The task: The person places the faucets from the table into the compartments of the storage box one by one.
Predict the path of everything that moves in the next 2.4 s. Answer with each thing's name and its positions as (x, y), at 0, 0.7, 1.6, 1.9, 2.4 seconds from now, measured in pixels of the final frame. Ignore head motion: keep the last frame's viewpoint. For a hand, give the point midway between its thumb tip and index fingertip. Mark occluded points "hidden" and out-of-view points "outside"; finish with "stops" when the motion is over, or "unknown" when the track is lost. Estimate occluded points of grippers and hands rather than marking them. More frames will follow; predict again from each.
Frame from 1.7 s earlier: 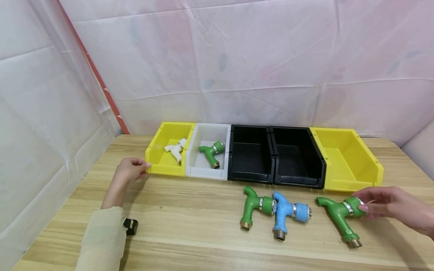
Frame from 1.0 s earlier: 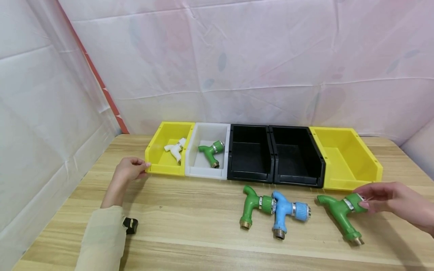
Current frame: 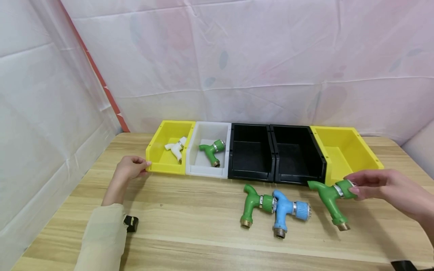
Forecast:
green faucet: (330, 195) (317, 185) (289, 171) (281, 164) (270, 157)
right hand: (359, 187) (346, 177) (316, 161) (307, 154) (294, 148)

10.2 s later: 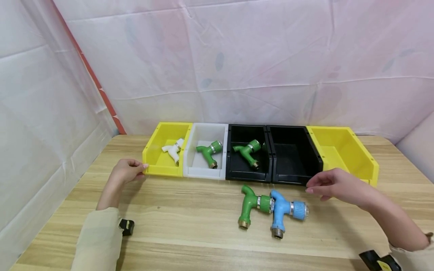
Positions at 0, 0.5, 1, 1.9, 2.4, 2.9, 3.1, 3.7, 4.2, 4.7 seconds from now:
right hand: (316, 192) (315, 203) (312, 209) (312, 213) (313, 213) (316, 211) (317, 210) (316, 208) (316, 205) (316, 201)

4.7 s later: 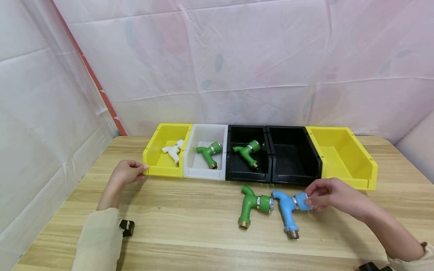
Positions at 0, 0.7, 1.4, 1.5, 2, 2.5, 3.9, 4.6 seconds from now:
blue faucet: (288, 205) (290, 205) (293, 203) (293, 202) (294, 193) (296, 183) (293, 157) (292, 152)
right hand: (315, 201) (318, 200) (321, 196) (322, 195) (324, 184) (328, 173) (322, 149) (319, 144)

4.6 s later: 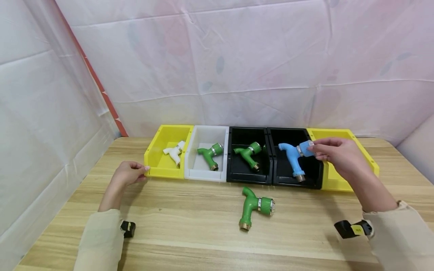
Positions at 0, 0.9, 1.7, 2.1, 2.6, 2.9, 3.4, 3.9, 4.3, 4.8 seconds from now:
blue faucet: (293, 154) (290, 149) (283, 152) (281, 154) (281, 155) stops
right hand: (320, 146) (315, 140) (303, 143) (301, 145) (300, 146) (301, 146) (304, 146) (306, 147) (307, 147) (308, 150)

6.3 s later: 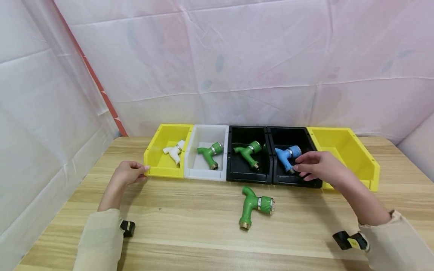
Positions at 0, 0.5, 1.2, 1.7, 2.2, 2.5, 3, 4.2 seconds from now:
right hand: (303, 165) (300, 172) (289, 184) (282, 192) (278, 200) (277, 203) (279, 209) (284, 207)

